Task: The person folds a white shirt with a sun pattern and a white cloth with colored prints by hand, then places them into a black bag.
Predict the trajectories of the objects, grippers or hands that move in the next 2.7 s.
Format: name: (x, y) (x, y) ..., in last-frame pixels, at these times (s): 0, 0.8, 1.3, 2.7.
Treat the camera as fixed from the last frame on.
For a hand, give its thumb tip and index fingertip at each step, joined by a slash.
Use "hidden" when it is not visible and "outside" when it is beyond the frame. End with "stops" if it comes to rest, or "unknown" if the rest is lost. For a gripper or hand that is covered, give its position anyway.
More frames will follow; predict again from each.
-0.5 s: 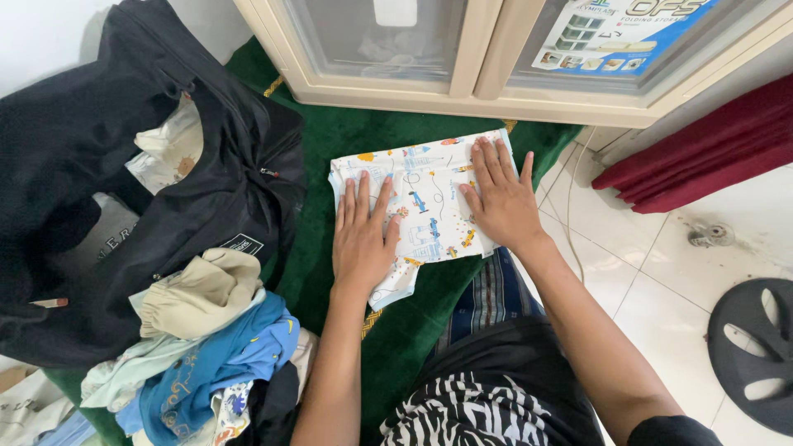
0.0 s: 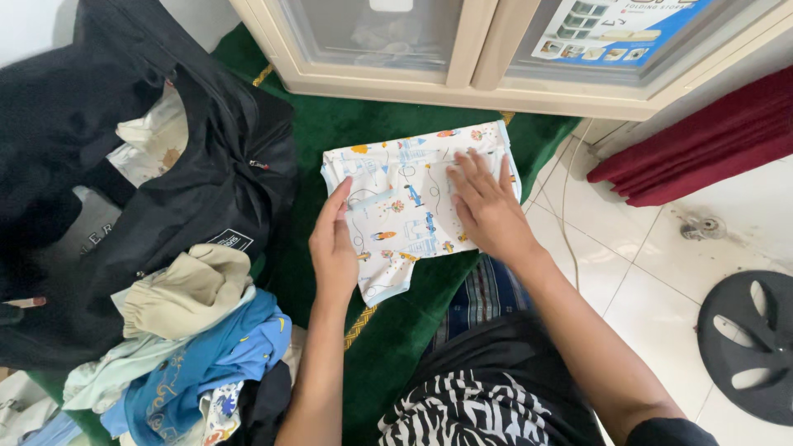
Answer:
white shirt with colorful prints: (419, 202) (419, 190) (420, 185) (424, 176)
left hand: (341, 216)/(347, 184) (340, 258)/(348, 212) (361, 239)/(367, 228) (352, 206)/(348, 205)
right hand: (458, 200)/(453, 169) (399, 234)/(394, 227) (391, 256)/(393, 216) (512, 182)/(526, 165)

